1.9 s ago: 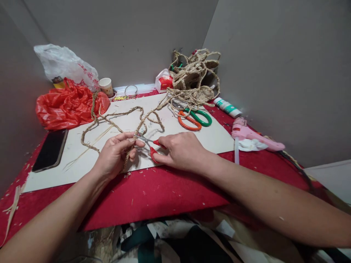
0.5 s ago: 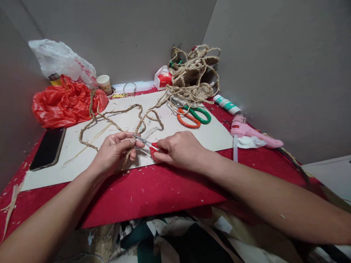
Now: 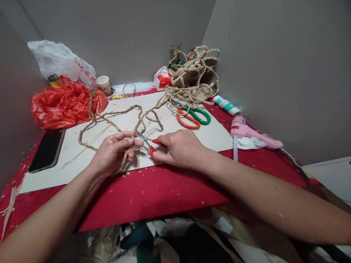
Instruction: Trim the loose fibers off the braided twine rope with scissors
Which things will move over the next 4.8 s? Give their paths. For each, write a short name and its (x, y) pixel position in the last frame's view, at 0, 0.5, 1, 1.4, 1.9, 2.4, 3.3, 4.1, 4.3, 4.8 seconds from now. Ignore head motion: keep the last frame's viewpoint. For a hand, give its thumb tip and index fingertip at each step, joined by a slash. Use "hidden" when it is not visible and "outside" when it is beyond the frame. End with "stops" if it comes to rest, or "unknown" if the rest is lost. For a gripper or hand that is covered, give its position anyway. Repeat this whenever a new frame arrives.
red-handled scissors: (150, 143) (167, 119) (177, 106) (177, 105) (196, 87) (193, 89) (165, 132) (149, 145) stops
braided twine rope: (134, 133) (136, 133) (156, 137) (157, 142) (156, 139) (161, 147) (135, 132) (132, 129) stops
left hand: (138, 141)/(136, 136) (139, 141)/(139, 137) (146, 159)/(151, 146) (151, 151)/(149, 158) (151, 153)/(147, 155) (155, 162)/(150, 164) (136, 139)/(133, 136) stops
right hand: (153, 151)/(161, 149) (157, 122)/(167, 136) (174, 102)/(169, 114) (172, 102)/(168, 115) (189, 86)/(184, 102) (186, 95)/(174, 107) (167, 133)/(170, 162) (157, 141)/(164, 171) (158, 140)/(166, 170) (158, 140)/(166, 169)

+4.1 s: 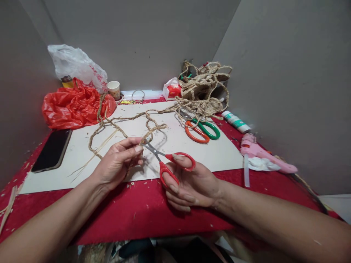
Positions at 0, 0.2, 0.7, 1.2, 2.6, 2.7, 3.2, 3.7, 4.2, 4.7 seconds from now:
red-handled scissors: (161, 158) (162, 157) (161, 157) (162, 156) (158, 157) (158, 158) (159, 157) (159, 157) (172, 131) (185, 120)
braided twine rope: (144, 139) (145, 138) (145, 138) (143, 138) (146, 145) (147, 146) (146, 144) (146, 145) (154, 152) (166, 155)
left hand: (147, 150)/(144, 144) (147, 150)/(145, 143) (147, 150)/(145, 144) (146, 149)/(143, 143) (149, 154)/(144, 149) (149, 154)/(144, 149) (147, 152)/(143, 148) (149, 153)/(143, 149) (156, 160)/(151, 155) (164, 167)/(159, 167)
right hand: (169, 154)/(177, 189) (171, 154)/(179, 189) (170, 153)/(180, 188) (170, 153)/(178, 188) (161, 168)/(172, 165) (161, 169)/(172, 166) (164, 164)/(172, 170) (163, 165)/(172, 168) (165, 134)/(163, 143) (176, 122)/(176, 133)

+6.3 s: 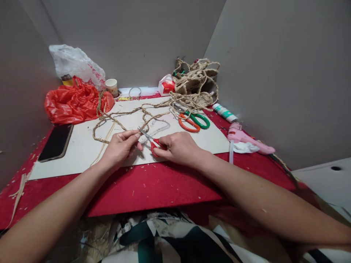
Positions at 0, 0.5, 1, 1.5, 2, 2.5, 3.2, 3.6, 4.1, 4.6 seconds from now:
red-handled scissors: (151, 141) (153, 138) (156, 134) (154, 139) (153, 142) (152, 140) (153, 143) (162, 123) (165, 106) (182, 90)
braided twine rope: (141, 129) (140, 128) (138, 129) (139, 128) (141, 129) (139, 127) (142, 131) (144, 132) (146, 132) (153, 130)
left hand: (142, 135)/(143, 137) (141, 134)/(141, 134) (137, 131)/(144, 133) (141, 134)/(138, 133) (143, 137)/(139, 137) (141, 134)/(137, 134) (143, 138)/(139, 139) (144, 138)/(140, 138) (146, 137)/(144, 144) (151, 142)/(149, 139)
right hand: (154, 148)/(164, 151) (156, 147)/(166, 152) (158, 141)/(165, 149) (156, 148)/(167, 153) (156, 150)/(164, 148) (155, 147)/(161, 154) (156, 150)/(165, 152) (154, 131)/(162, 145) (158, 107)/(155, 118) (174, 87)/(171, 99)

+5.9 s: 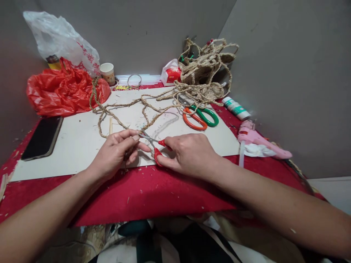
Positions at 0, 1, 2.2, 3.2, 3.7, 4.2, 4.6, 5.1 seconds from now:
red-handled scissors: (155, 144) (156, 143) (160, 142) (190, 62) (214, 43) (183, 70) (175, 64) (176, 98)
braided twine rope: (142, 131) (143, 130) (141, 133) (136, 99) outside (134, 112) (149, 107) (136, 127)
left hand: (142, 137)/(142, 138) (146, 137)/(139, 137) (147, 141)/(141, 136) (114, 125)/(117, 126) unknown
right hand: (158, 154)/(168, 149) (159, 153)/(169, 150) (163, 149)/(173, 153) (189, 61)/(188, 70) (214, 29)/(214, 40) (181, 59)/(180, 77) (164, 58)/(166, 86) (162, 106)/(168, 120)

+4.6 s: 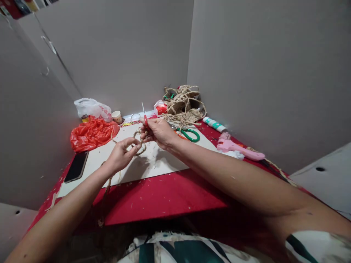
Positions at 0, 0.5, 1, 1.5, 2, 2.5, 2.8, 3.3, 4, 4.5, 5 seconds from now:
red-handled scissors: (145, 118) (155, 131) (150, 160) (154, 164) (155, 165) (155, 169) (155, 167) (154, 169) (154, 162) stops
braided twine rope: (137, 139) (135, 151) (137, 151) (142, 156) (142, 158) (142, 158) (141, 157) (141, 158) (139, 154) stops
left hand: (144, 147)/(141, 150) (135, 154)/(134, 156) (135, 156)/(136, 155) (140, 162)/(139, 160) (140, 162)/(139, 161) (141, 163)/(139, 162) (141, 163)/(138, 162) (141, 163)/(139, 162) (138, 160)/(137, 158) stops
right hand: (140, 117)/(143, 128) (148, 136)/(154, 144) (153, 167)/(163, 168) (157, 170)/(167, 170) (158, 171)/(168, 169) (157, 174)/(167, 174) (157, 172)/(166, 175) (156, 174)/(168, 176) (157, 168)/(169, 171) (156, 171)/(166, 172) (156, 168)/(167, 173)

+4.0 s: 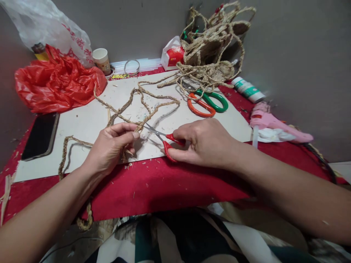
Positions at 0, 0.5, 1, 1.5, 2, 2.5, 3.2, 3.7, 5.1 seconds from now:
red-handled scissors: (163, 137) (160, 140) (162, 138) (162, 133) (158, 135) (157, 136) (159, 133) (165, 123) (168, 124)
left hand: (141, 135)/(137, 130) (146, 137)/(141, 133) (144, 136)/(140, 131) (136, 129)/(136, 126) (141, 132)/(140, 129) (143, 132)/(140, 130) (139, 132)/(139, 125) (140, 132)/(140, 125) (142, 134)/(144, 129)
right hand: (170, 147)/(186, 150) (166, 151)/(177, 150) (167, 146)/(181, 152) (167, 145)/(177, 141) (161, 146)/(173, 141) (161, 146)/(172, 146) (164, 144)/(178, 147) (168, 133)/(180, 140) (162, 137)/(190, 141)

